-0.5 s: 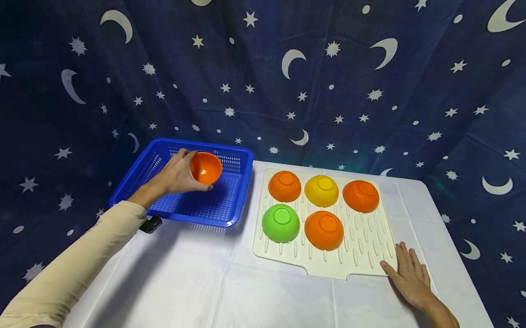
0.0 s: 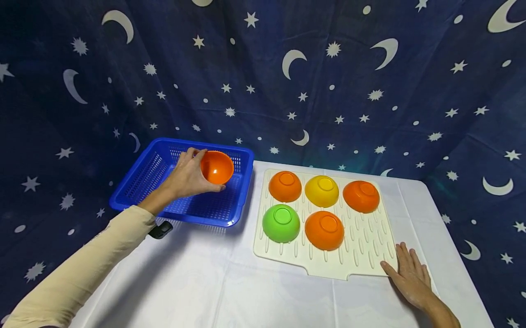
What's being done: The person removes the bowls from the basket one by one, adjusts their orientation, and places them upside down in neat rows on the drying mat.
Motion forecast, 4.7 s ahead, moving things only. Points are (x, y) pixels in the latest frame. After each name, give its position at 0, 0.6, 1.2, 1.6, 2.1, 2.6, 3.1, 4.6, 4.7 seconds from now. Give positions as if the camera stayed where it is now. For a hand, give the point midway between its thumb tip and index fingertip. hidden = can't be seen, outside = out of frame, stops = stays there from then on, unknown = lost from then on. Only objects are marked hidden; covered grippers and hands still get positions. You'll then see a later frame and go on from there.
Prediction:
orange plastic bowl: (217, 169) (234, 170) (253, 173) (269, 181) (285, 192) (301, 202) (319, 211) (351, 238) (352, 238)
left hand: (216, 169) (233, 171) (254, 174) (270, 183) (285, 194) (303, 203) (320, 212) (351, 233) (352, 236)

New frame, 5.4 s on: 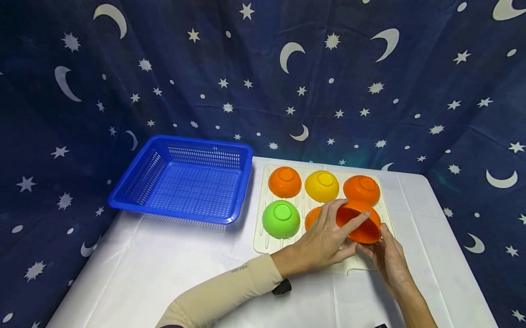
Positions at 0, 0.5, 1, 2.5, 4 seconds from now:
orange plastic bowl: (359, 223) (375, 219) (373, 220) (372, 229) (371, 228)
left hand: (365, 231) (364, 228) (362, 233) (370, 259) (291, 221)
right hand: (376, 224) (389, 224) (387, 224) (384, 231) (383, 230)

